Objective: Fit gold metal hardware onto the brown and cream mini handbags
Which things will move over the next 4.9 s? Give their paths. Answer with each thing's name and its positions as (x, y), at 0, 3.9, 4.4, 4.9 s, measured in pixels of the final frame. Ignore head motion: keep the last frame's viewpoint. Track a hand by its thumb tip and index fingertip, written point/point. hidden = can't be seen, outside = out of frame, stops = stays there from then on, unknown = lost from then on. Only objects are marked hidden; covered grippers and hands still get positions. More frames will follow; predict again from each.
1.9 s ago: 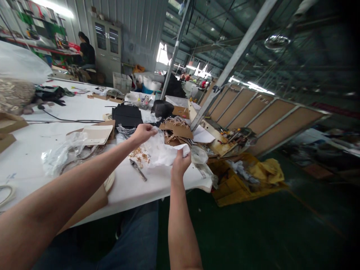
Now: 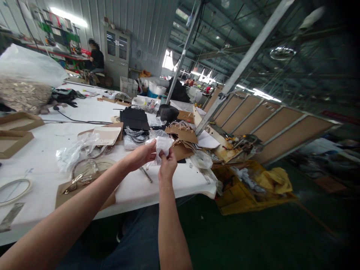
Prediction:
right hand: (162, 151)/(168, 146) (132, 170)/(130, 169) (157, 163)/(155, 160) (151, 156)/(150, 157)

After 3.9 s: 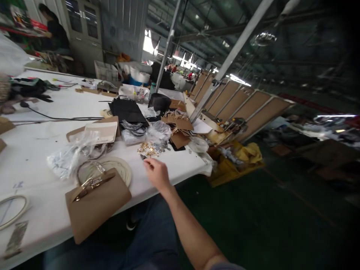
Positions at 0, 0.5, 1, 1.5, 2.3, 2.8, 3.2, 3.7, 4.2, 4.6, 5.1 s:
brown and cream mini handbag panel: (98, 202) (98, 202) (100, 201) (101, 200) (93, 208) (93, 204) (93, 207) (79, 213) (84, 210) (85, 225) (88, 225)
small gold metal fitting: hidden hidden (153, 146) (153, 148) hidden hidden hidden (91, 188) (96, 172) (102, 182) (105, 186)
right hand: (145, 165)/(142, 165) (162, 154)/(159, 151) (154, 148)/(153, 149) (153, 150)/(152, 148) (106, 185)/(116, 161) (108, 183)/(115, 163) (107, 180)/(107, 173) (93, 193)/(86, 186) (101, 171)/(96, 167) (103, 184)/(101, 180) (106, 188)/(104, 185)

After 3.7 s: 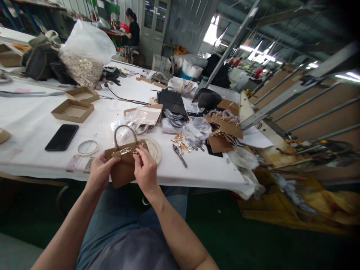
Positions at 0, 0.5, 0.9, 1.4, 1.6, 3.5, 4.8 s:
brown and cream mini handbag panel: (125, 165) (128, 164) (126, 175) (127, 176) (127, 177) (128, 176) (125, 180)
small gold metal fitting: (135, 151) (141, 141) (142, 152) (143, 155) (143, 157) (141, 156) hidden
left hand: (122, 156)/(119, 150) (124, 158)/(119, 150) (119, 165)/(116, 158) (121, 165)/(118, 159) (121, 165)/(118, 158) (123, 164)/(118, 158) (117, 171)/(111, 162)
right hand: (136, 155)/(133, 149) (144, 142)/(142, 138) (143, 153)/(142, 150) (143, 158)/(142, 155) (143, 159)/(141, 156) (142, 159)/(145, 149) (141, 160)/(141, 158)

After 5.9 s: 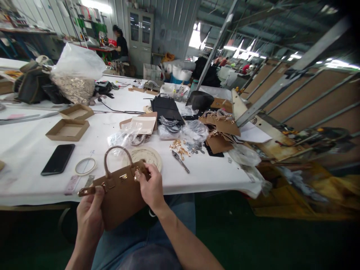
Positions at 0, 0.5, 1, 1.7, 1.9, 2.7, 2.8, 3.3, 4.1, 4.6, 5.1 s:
brown and cream mini handbag panel: (121, 196) (114, 196) (104, 190) (121, 186) (129, 183) (139, 206) (141, 198) (145, 172) stops
left hand: (103, 184)/(106, 182) (94, 184)/(99, 180) (83, 205)/(96, 187) (81, 211)/(117, 180) (83, 205)/(115, 177) (123, 194)/(120, 198) (127, 182)/(125, 185) (136, 160)/(135, 158) (141, 155)/(145, 150) (156, 159)/(155, 149) (156, 159)/(157, 154)
right hand: (140, 171)/(139, 166) (133, 171)/(138, 160) (74, 231)/(94, 177) (118, 197)/(122, 173) (130, 190)/(145, 164) (160, 178)/(158, 166) (160, 172)/(159, 162) (159, 157)/(162, 152) (160, 158)/(156, 150) (160, 157)/(159, 150) (160, 157)/(161, 149)

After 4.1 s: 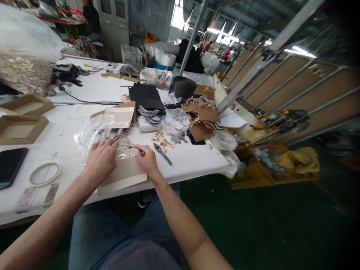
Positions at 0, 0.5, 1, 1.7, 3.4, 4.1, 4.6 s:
small silver backing plate: hidden hidden hidden hidden (187, 141) (170, 138) (133, 148)
left hand: (113, 154)/(119, 146) (133, 156)/(131, 144) (133, 155)/(135, 149) (133, 155)/(135, 149) (133, 150)/(131, 143) (133, 153)/(134, 145) (132, 153)/(135, 146)
right hand: (138, 153)/(133, 146) (138, 153)/(136, 144) (138, 152)/(139, 144) (158, 153)/(155, 151) (190, 141)/(189, 141) (171, 141)/(169, 138) (135, 156)/(133, 153)

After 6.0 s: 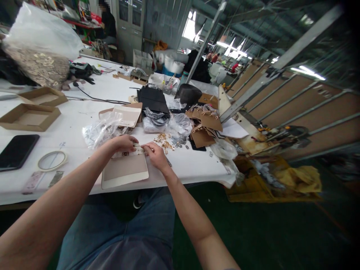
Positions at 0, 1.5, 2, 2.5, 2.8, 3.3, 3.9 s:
dark metal hand tool: (168, 161) (168, 161) (168, 161) (158, 148) (160, 147) (169, 145) (155, 148)
right hand: (144, 147)/(141, 148) (137, 151)/(135, 151) (137, 155)/(136, 150) (156, 151)/(159, 148) (158, 149)/(159, 147) (169, 143)/(171, 141) (153, 133)/(157, 146)

